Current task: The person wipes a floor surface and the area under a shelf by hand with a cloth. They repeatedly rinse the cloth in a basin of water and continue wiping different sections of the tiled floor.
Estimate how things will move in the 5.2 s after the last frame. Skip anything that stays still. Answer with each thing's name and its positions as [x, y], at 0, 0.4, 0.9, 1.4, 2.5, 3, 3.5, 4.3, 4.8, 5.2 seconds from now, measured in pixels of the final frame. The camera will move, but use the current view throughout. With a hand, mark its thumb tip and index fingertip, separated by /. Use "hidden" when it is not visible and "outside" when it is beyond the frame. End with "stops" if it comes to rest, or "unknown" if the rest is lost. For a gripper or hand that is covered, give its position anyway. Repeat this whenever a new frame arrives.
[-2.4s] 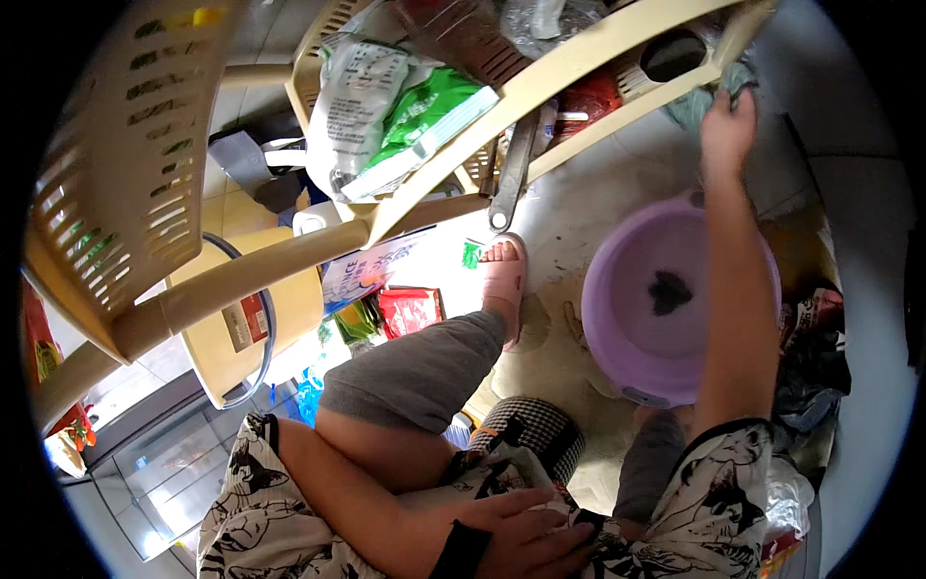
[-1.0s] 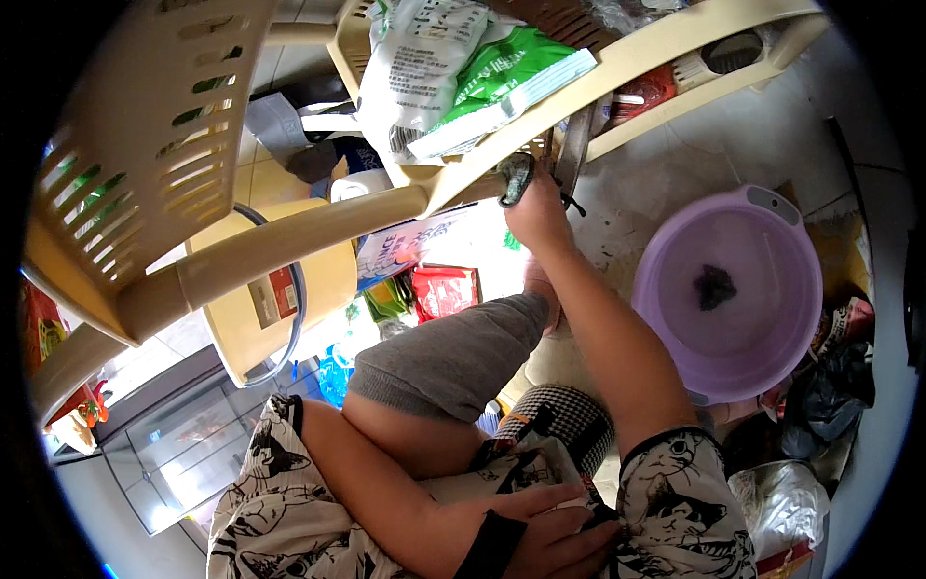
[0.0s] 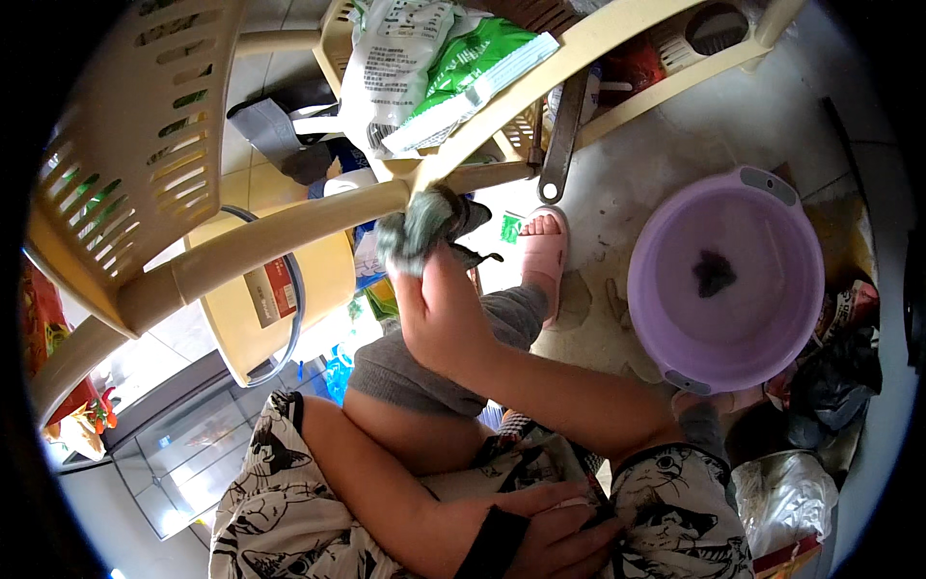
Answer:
green cleaning cloth: [427, 224] [530, 188] [465, 231] [459, 398] [327, 307] [383, 321] [497, 259] [525, 135] [525, 190] [522, 186]
white spray can: [352, 182] [352, 182] [352, 182] [352, 182] [418, 191] [403, 181] stops
left hand: outside/[606, 551] outside/[595, 555] [516, 472]/[539, 493] [423, 412]/[425, 359] [427, 170]/[416, 135] [401, 158]/[369, 123] [511, 293]/[509, 275] [528, 148]/[538, 145] [512, 153]/[515, 151] [513, 138]/[507, 133]
right hand: [398, 272]/[411, 231] [500, 198]/[505, 192] [485, 207]/[489, 190] [473, 383]/[480, 348] [321, 312]/[327, 287] [378, 321]/[379, 292] [494, 275]/[495, 256] [642, 326]/[642, 309] [650, 313]/[649, 298] [649, 291]/[645, 279]

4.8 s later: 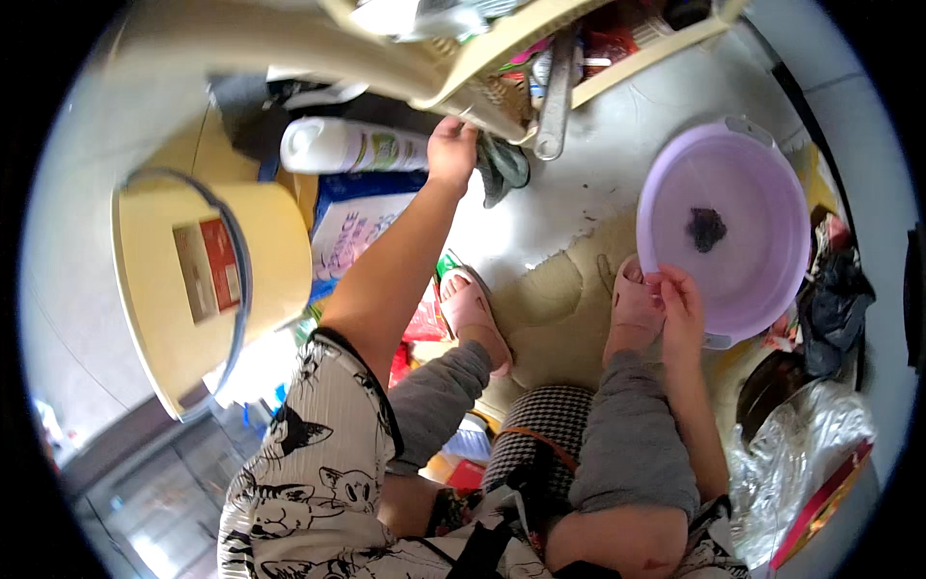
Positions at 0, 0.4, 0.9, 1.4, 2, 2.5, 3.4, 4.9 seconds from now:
green cleaning cloth: [499, 162] [491, 160] [508, 158] hidden hidden [509, 177] [548, 180] [480, 150]
left hand: [482, 121]/[485, 119] [479, 106]/[468, 102] [495, 119]/[487, 111] [436, 54]/[428, 49] [448, 89]/[451, 78] [507, 155]/[502, 125] [537, 168]/[523, 133] [487, 124]/[496, 110]
right hand: [669, 276]/[663, 261] [661, 254]/[654, 243] [682, 266]/[676, 255] [686, 273]/[679, 263] [649, 261]/[641, 251] [667, 264]/[659, 255] stops

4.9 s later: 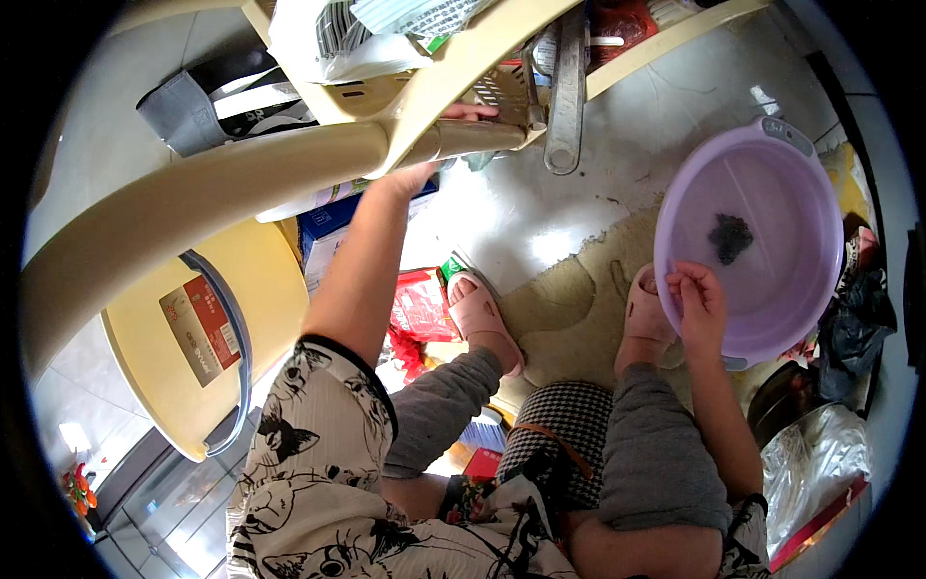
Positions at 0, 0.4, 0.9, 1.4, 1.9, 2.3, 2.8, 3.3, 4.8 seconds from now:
green cleaning cloth: [480, 158] [500, 120] [540, 119] [542, 101] [508, 152] [501, 151] [493, 154] [534, 192] [549, 189]
left hand: [485, 129]/[495, 110] [519, 120]/[524, 92] [526, 124]/[530, 92] [509, 100]/[514, 81] [530, 122]/[533, 103] [520, 117]/[522, 95] [522, 123]/[533, 101] [539, 185]/[535, 178] [523, 144]/[511, 130]

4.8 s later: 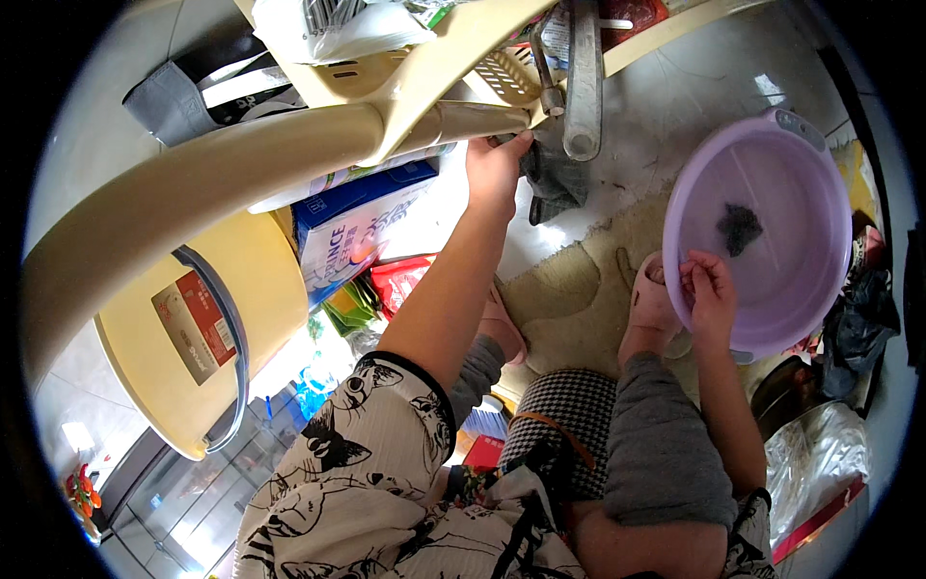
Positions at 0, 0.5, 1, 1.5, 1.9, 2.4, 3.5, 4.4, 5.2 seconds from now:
green cleaning cloth: [550, 174] [534, 172] [519, 151] [524, 148] [531, 150] [525, 151] [524, 150] [529, 150] [524, 156]
left hand: [523, 128]/[510, 112] [481, 132]/[481, 119] [504, 112]/[521, 99] [511, 100]/[519, 80] [527, 97]/[530, 91] [531, 115]/[524, 100] [533, 120]/[545, 110] [528, 90]/[526, 83] [506, 139]/[498, 139]

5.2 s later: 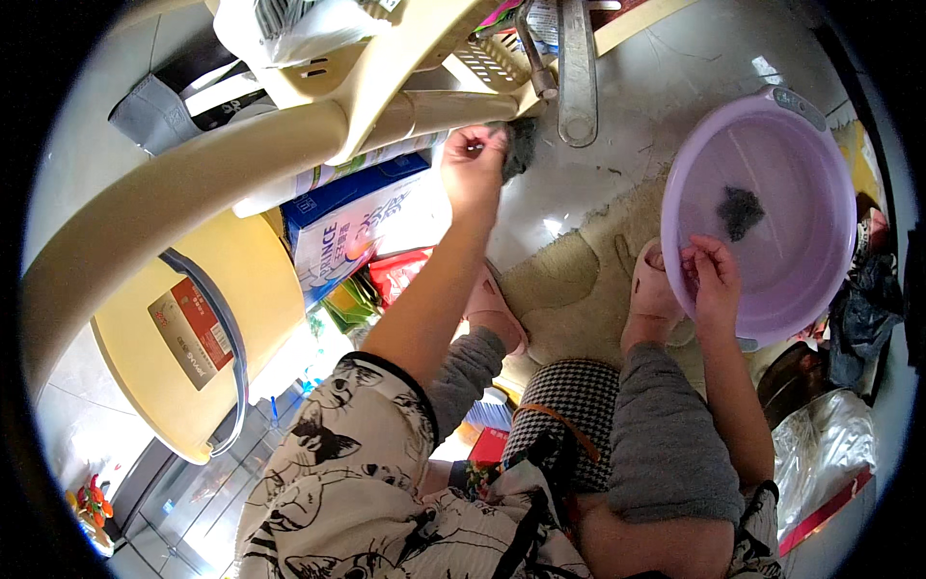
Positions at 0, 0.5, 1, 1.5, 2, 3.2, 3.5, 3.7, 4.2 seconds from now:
green cleaning cloth: [515, 145] [544, 125] [505, 132] [539, 139] [513, 142] [572, 185] stops
large adjustable wrench: [576, 72] [576, 72] [576, 72] [576, 72] [576, 72] [682, 37] [734, 20] stops
L-shaped socket wrench: [534, 58] [534, 58] [534, 58] [534, 58] [534, 58] [534, 58] [534, 58] [534, 58] [544, 96]
left hand: [498, 127]/[490, 128] [524, 97]/[514, 114] [522, 97]/[521, 99] [506, 121]/[496, 121] [469, 100]/[466, 91] [721, 140]/[724, 117] [792, 105]/[790, 115] [763, 99]/[762, 83] [547, 25]/[524, 17]

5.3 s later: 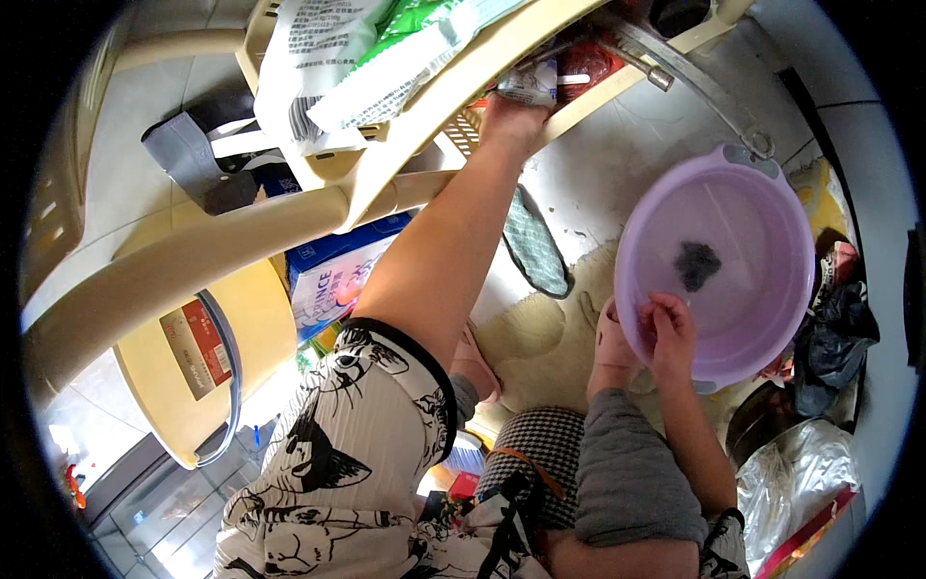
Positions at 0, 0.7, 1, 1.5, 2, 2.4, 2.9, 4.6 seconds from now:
white and blue plastic packet: [530, 83] [588, 63] stops
white-handled brush: [573, 80] [573, 80] [573, 80] [529, 86] [557, 94] [552, 89] [592, 197] [667, 78]
left hand: [551, 108]/[528, 88] [503, 80]/[513, 78] [483, 79]/[475, 80] [501, 94]/[496, 93] [510, 83]/[501, 86] [531, 100]/[507, 89] [538, 195]/[569, 208] [509, 235]/[508, 210]
right hand: [656, 306]/[650, 295] [657, 305]/[652, 296] [660, 306]/[655, 298] [659, 305]/[655, 295] [662, 306]/[657, 296] [662, 306]/[658, 296] [670, 298]/[668, 287] [691, 157]/[703, 138]

